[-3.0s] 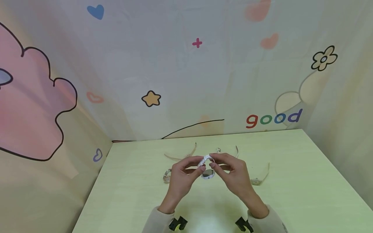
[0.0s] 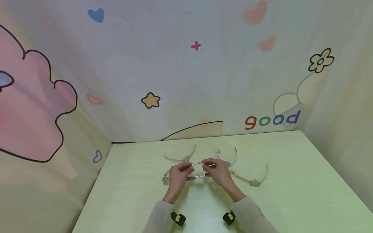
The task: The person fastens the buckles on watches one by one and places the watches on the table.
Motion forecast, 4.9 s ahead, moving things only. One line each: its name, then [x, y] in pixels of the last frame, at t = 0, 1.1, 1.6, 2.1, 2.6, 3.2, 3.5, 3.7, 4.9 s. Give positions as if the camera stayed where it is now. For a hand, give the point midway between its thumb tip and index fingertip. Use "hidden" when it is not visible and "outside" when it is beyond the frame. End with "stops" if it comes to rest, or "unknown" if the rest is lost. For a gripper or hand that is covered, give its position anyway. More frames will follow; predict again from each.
left hand: [195, 163] [195, 168] [193, 166] [195, 162] [206, 161] [216, 161] [221, 163] [224, 164] [236, 170]
right hand: [203, 161] [203, 166] [206, 164] [214, 160] [225, 159] [236, 159] [241, 161] [243, 161] [261, 167]

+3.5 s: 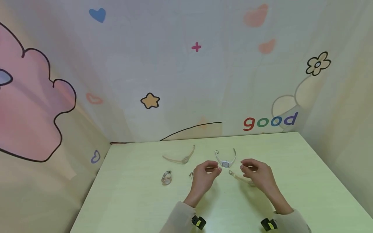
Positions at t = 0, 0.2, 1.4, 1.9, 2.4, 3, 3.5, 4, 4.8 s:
beige strap watch: [250, 183] [250, 183] [250, 183] [250, 183] [254, 183] [254, 182] [255, 180] [253, 178] [253, 172]
left hand: [220, 163] [223, 164] [235, 170] [238, 173] [239, 174] [237, 175] [238, 174] [237, 169] [236, 162]
right hand: [240, 161] [242, 161] [259, 167] [262, 170] [261, 171] [262, 174] [263, 172] [262, 168] [267, 156]

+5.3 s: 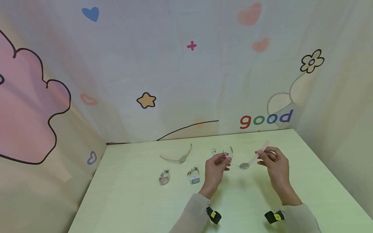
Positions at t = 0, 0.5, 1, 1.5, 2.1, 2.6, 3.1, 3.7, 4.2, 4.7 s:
beige strap watch: [244, 166] [236, 164] [226, 162] [218, 163] [210, 162] [204, 162] [203, 163] stops
left hand: [230, 153] [224, 150] [218, 147] [212, 147] [204, 146] [199, 146] [201, 146] [202, 148] [205, 151] [203, 148]
right hand: [257, 148] [249, 143] [240, 141] [232, 143] [221, 144] [212, 146] [210, 149] [209, 151] [207, 152] [206, 154]

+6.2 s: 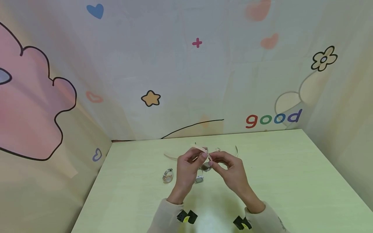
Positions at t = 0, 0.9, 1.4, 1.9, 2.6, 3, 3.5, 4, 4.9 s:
right hand: [210, 156] [211, 155] [211, 154] [212, 152] [214, 150] [216, 148] [218, 148] [216, 149] [214, 152]

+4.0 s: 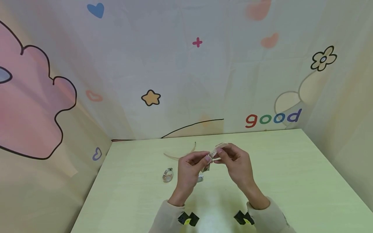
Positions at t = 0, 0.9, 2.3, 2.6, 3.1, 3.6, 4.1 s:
right hand: [216, 148] [214, 151] [212, 155] [213, 155] [212, 155] [213, 152] [215, 151]

